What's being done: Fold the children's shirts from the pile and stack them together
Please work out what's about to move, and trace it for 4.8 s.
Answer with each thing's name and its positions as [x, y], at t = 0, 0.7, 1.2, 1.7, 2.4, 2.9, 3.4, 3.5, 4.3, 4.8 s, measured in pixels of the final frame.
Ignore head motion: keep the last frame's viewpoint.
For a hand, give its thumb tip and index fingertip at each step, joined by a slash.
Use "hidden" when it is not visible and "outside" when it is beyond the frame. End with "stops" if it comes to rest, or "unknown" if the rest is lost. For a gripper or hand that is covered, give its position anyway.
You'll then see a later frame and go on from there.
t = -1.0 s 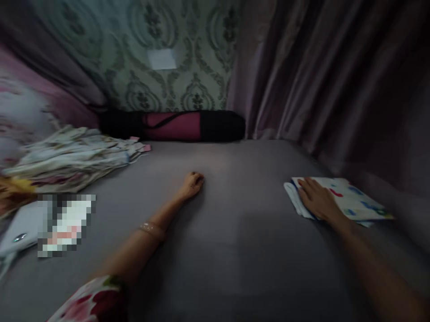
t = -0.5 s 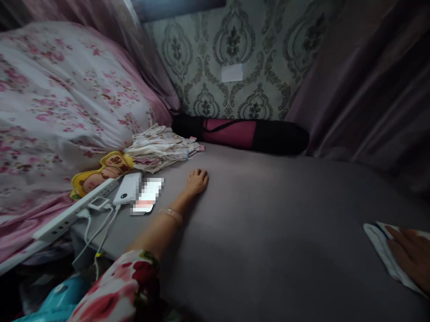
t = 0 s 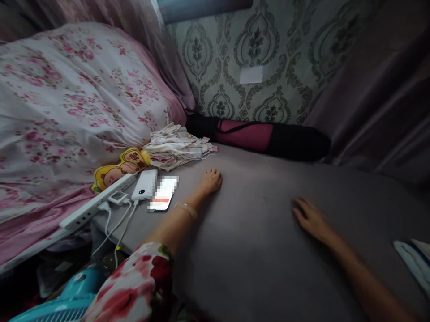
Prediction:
white long-sleeved child's shirt with lion print: hidden [169, 138] hidden hidden [238, 158] [260, 178] [261, 177] [272, 180] [285, 186] [285, 205]
left hand: [221, 178]/[220, 178] [168, 143]/[168, 144] unknown
right hand: [297, 208]/[295, 201] [251, 204]/[251, 194] stops

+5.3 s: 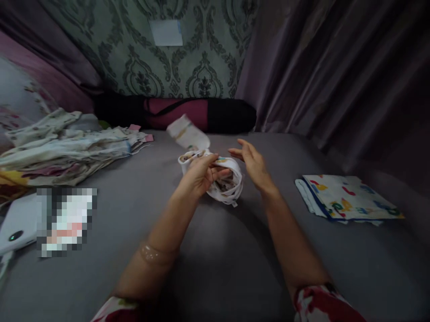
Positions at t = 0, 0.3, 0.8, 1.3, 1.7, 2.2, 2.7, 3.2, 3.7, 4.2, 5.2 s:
white long-sleeved child's shirt with lion print: [216, 174] [214, 178] [216, 171] [223, 168] [233, 171] [218, 176] [213, 194] [212, 194] [212, 192] [212, 189] [207, 137]
left hand: [219, 156]/[219, 156] [209, 154]/[208, 153] [201, 163]/[197, 158] [208, 180]/[207, 169] [199, 169]/[202, 167] [173, 153]/[173, 151] [196, 174]/[189, 181] [196, 175]/[190, 181] [195, 174]/[190, 181] [192, 165]/[190, 172] [145, 62]/[151, 72]
right hand: [243, 143]/[233, 139] [223, 165]/[229, 165] [240, 152]/[239, 154] [252, 146]/[250, 146] [260, 147]/[256, 142] [257, 160]/[255, 163] [242, 176]/[236, 178] [229, 184]/[216, 180] [232, 181]/[226, 178] [232, 171]/[234, 172] [262, 79]/[258, 85]

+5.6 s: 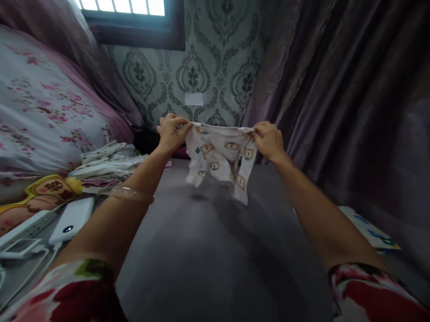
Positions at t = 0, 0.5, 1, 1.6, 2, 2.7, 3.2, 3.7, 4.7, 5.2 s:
white long-sleeved child's shirt with lion print: [219, 157] [222, 165] [224, 164] [221, 182] [217, 222] [214, 220] [213, 208] [213, 204] [211, 203] [211, 200]
right hand: [248, 132]/[247, 134] [250, 136]/[251, 140] [253, 138]/[251, 140] [273, 151]/[269, 149] [243, 177]/[244, 179] [235, 185]/[234, 185] [232, 180]/[232, 181] [230, 177]/[231, 178] [253, 195]/[258, 198] [256, 206]/[261, 205]

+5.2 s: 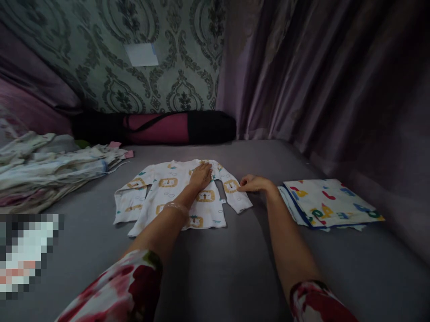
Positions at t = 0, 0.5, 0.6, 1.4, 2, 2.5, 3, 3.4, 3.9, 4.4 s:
left hand: [211, 171]/[212, 165] [211, 170]/[212, 165] [211, 170]/[211, 165] [214, 173]/[213, 165] [217, 175]/[213, 165] [213, 175]/[213, 165] [218, 175]/[212, 165] [218, 175]/[212, 166] [186, 173]/[182, 164] [135, 185]/[127, 185]
right hand: [237, 193]/[242, 190] [255, 171]/[258, 172] [255, 175]/[260, 171] [268, 176]/[261, 170] [255, 169]/[255, 164] [210, 167]/[213, 164] [233, 169]/[238, 164] [250, 169]/[254, 165] [250, 169]/[253, 165] [201, 176]/[205, 166]

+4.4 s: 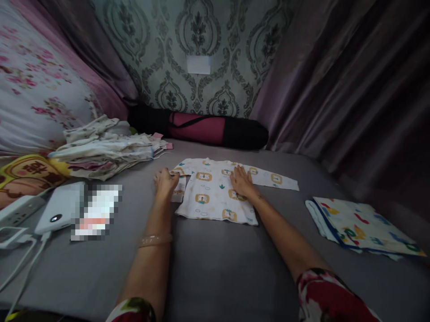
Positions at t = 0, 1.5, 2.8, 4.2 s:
left hand: [178, 174]/[170, 172] [167, 179]/[170, 180] [141, 160]/[138, 156] [161, 170]/[161, 172]
right hand: [233, 176]/[236, 168] [225, 176]/[225, 172] [190, 168]/[192, 161] [187, 168]/[192, 161]

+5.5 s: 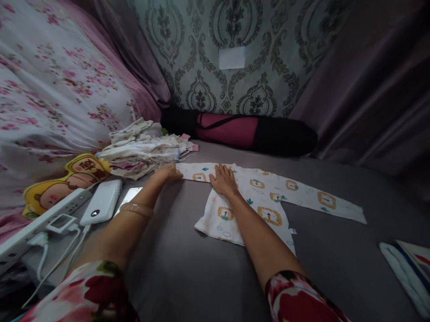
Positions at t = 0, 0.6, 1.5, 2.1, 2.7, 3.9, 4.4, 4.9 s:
left hand: [179, 175]/[176, 171] [206, 173]/[205, 166] [179, 168]/[176, 165] [179, 174]/[176, 171] [209, 216]/[200, 223] [201, 220]/[195, 216] [205, 187]/[205, 187] [207, 180]/[209, 180]
right hand: [211, 175]/[216, 166] [212, 175]/[216, 166] [210, 174]/[215, 166] [277, 236]/[271, 217] [286, 249]/[290, 250] [289, 249]/[288, 242] [292, 208]/[288, 204] [288, 202]/[284, 201]

